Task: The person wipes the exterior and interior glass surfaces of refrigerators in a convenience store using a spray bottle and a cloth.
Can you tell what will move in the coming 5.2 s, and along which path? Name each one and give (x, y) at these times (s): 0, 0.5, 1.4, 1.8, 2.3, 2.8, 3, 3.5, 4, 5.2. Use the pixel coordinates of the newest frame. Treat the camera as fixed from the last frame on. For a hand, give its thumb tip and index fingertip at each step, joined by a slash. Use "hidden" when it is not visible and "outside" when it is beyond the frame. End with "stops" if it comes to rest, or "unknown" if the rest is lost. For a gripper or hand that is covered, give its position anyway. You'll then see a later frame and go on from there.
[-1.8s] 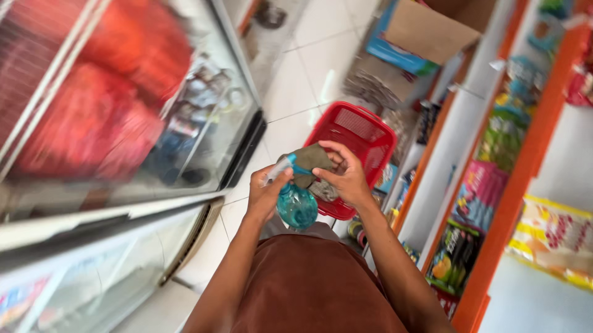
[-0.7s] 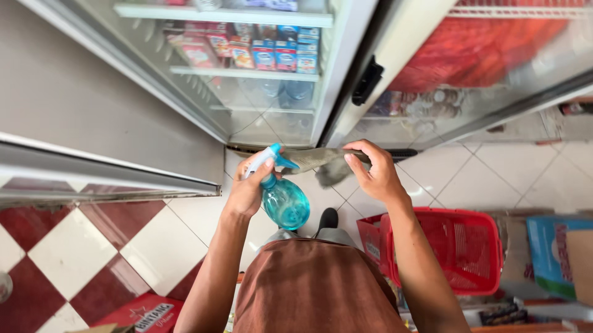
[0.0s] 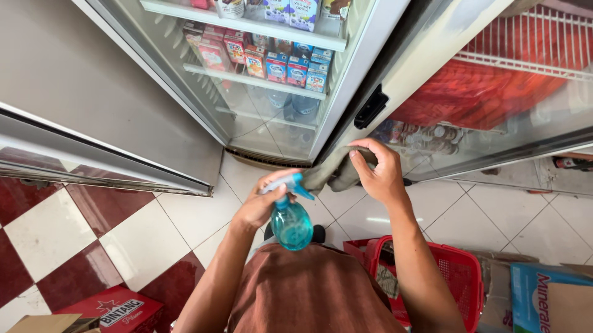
teal spray bottle: (290, 216) (276, 200) (236, 192) (164, 176) (136, 160) (124, 149) (54, 119) (17, 93) (4, 33) (2, 22)
olive-grey cloth: (339, 168) (341, 162) (241, 133) (200, 111) (155, 112) (170, 99) (186, 26) outside outside outside
left hand: (285, 187)/(297, 173) (290, 176)/(296, 159) (251, 169)/(252, 146) (169, 153)/(176, 128) (148, 132)/(160, 113) (99, 115)/(141, 110) (2, 93)/(62, 76) outside/(10, 34) outside outside
right hand: (352, 150)/(352, 145) (347, 152)/(352, 145) (243, 130)/(247, 126) (212, 95)/(212, 87) (160, 82)/(169, 76) (204, 90)/(201, 92) (196, 34)/(208, 18) outside outside outside

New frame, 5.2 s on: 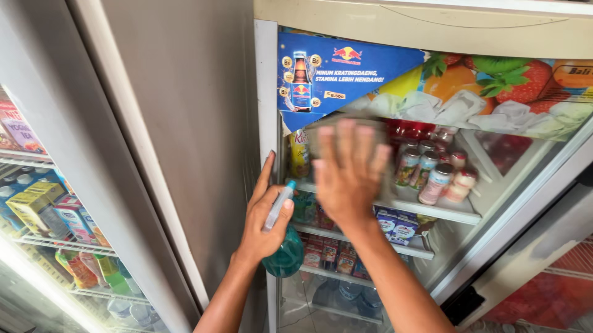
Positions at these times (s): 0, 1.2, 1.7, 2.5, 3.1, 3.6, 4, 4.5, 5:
teal spray bottle: (283, 243) (422, 246) (447, 256) (344, 245) (369, 255) (401, 253) (423, 254) (297, 254) (269, 248)
olive-grey cloth: (350, 153) (550, 92) (584, 129) (397, 89) (555, 116) (507, 93) (561, 141) (337, 129) (342, 135)
left hand: (290, 199)/(294, 196) (432, 216)/(440, 196) (459, 228)/(464, 212) (354, 214)/(360, 194) (384, 227)/(388, 211) (414, 228)/(423, 208) (438, 229)/(440, 214) (306, 224)/(310, 207) (278, 217)/(281, 204)
right hand: (317, 158)/(327, 126) (492, 106)/(540, 56) (531, 139)/(590, 98) (353, 103)/(379, 54) (490, 117)/(553, 77) (453, 119)/(493, 72) (500, 148)/(557, 115) (311, 150)/(318, 112) (309, 149)/(319, 114)

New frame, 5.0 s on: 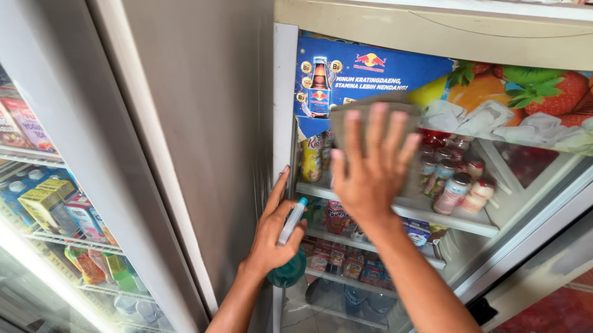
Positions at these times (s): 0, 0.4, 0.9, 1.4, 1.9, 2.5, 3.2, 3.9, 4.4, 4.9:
teal spray bottle: (288, 258) (312, 255) (453, 262) (450, 259) (415, 271) (304, 257) (261, 250) (255, 256) (252, 259) (260, 265)
olive-grey cloth: (375, 139) (370, 151) outside (586, 161) (591, 176) (349, 137) (315, 155) (298, 158) (287, 128) (314, 144)
left hand: (298, 225)/(302, 210) (322, 225)/(324, 208) (490, 214)/(488, 205) (457, 225)/(467, 206) (422, 237)/(424, 219) (308, 223)/(311, 207) (274, 217)/(276, 207) (268, 221)/(268, 211) (264, 223)/(266, 214) (272, 228)/(273, 222)
right hand: (335, 153)/(351, 115) (349, 170)/(354, 137) outside (535, 155)/(592, 125) (539, 180)/(590, 150) (321, 152)/(325, 118) (292, 165)/(295, 136) (281, 171)/(274, 143) (269, 152)/(249, 122) (291, 172)/(274, 144)

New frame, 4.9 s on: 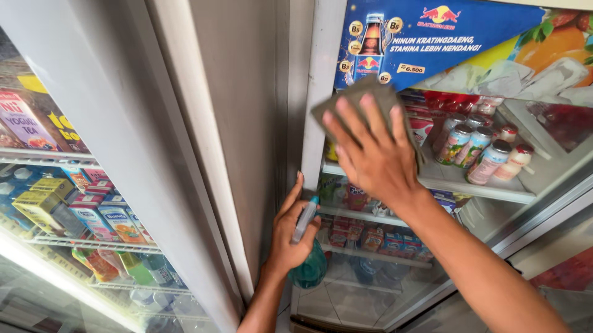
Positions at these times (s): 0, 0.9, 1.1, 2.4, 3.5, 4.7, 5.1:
teal spray bottle: (308, 256) (357, 249) (394, 251) (501, 277) (324, 264) (431, 275) (468, 276)
olive-grey cloth: (367, 120) (388, 130) (503, 139) outside (351, 149) (558, 187) (517, 192)
left hand: (315, 216)/(316, 209) (362, 211)/(363, 195) (401, 219)/(401, 204) (506, 248)/(509, 235) (326, 231)/(324, 223) (434, 251)/(437, 238) (474, 251)/(470, 238)
right hand: (336, 154)/(322, 123) (364, 153)/(375, 115) (446, 158)/(476, 123) (572, 190)/outside (333, 171)/(325, 144) (506, 194)/(555, 169) (470, 204)/(502, 177)

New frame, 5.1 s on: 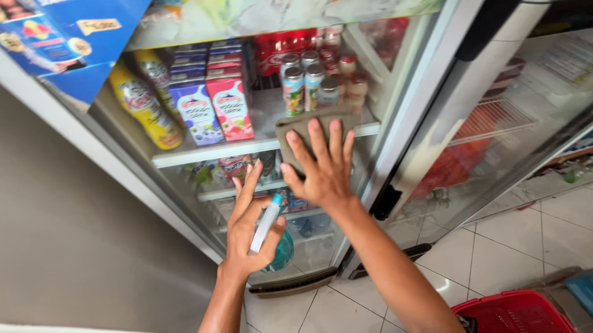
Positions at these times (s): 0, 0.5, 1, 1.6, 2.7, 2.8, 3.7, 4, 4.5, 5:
teal spray bottle: (275, 244) (307, 240) (322, 240) (249, 259) (144, 288) (146, 289) (136, 281) (140, 276) (155, 278) (167, 274)
olive-grey cloth: (317, 141) (379, 144) (379, 164) (268, 153) (139, 187) (155, 200) (200, 188) (177, 180) (184, 188) (195, 181)
left hand: (279, 217)/(276, 203) (313, 215)/(312, 203) (327, 218)/(329, 201) (241, 235)/(239, 221) (144, 251)/(143, 242) (144, 251)/(145, 245) (132, 247)/(135, 237) (125, 247)/(133, 237) (146, 242)/(150, 237) (161, 246)/(165, 239)
right hand: (285, 164)/(292, 132) (346, 154)/(371, 125) (356, 174)/(372, 151) (237, 174)/(246, 143) (135, 206)/(111, 185) (155, 217)/(126, 201) (181, 211)/(162, 192) (155, 201)/(151, 172) (175, 212)/(154, 192) (185, 202)/(166, 181)

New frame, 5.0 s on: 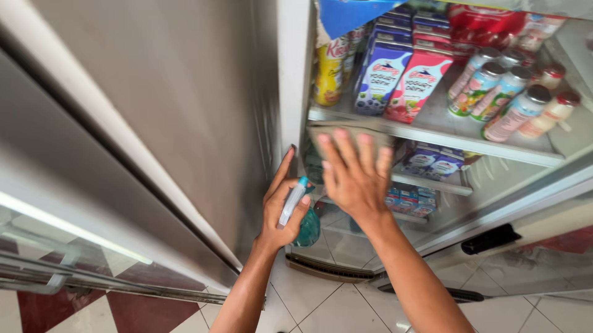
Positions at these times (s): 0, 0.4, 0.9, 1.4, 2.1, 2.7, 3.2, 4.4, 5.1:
teal spray bottle: (303, 222) (342, 235) (403, 240) (477, 274) (444, 250) (435, 261) (317, 234) (265, 229) (265, 228)
olive-grey cloth: (350, 146) (425, 163) (558, 202) (578, 247) (501, 185) (518, 195) (337, 134) (341, 142) (342, 152)
left hand: (308, 195)/(306, 189) (348, 207)/(344, 195) (409, 224)/(405, 204) (511, 232)/(505, 226) (446, 230)/(442, 212) (445, 244)/(442, 226) (314, 207)/(314, 195) (269, 190)/(278, 190) (266, 191)/(275, 182)
right hand: (328, 161)/(327, 136) (379, 166)/(416, 144) (523, 192)/(584, 184) outside (455, 191)/(492, 173) (471, 197)/(523, 185) (314, 151)/(318, 122) (317, 160)/(313, 136) (316, 170)/(316, 147)

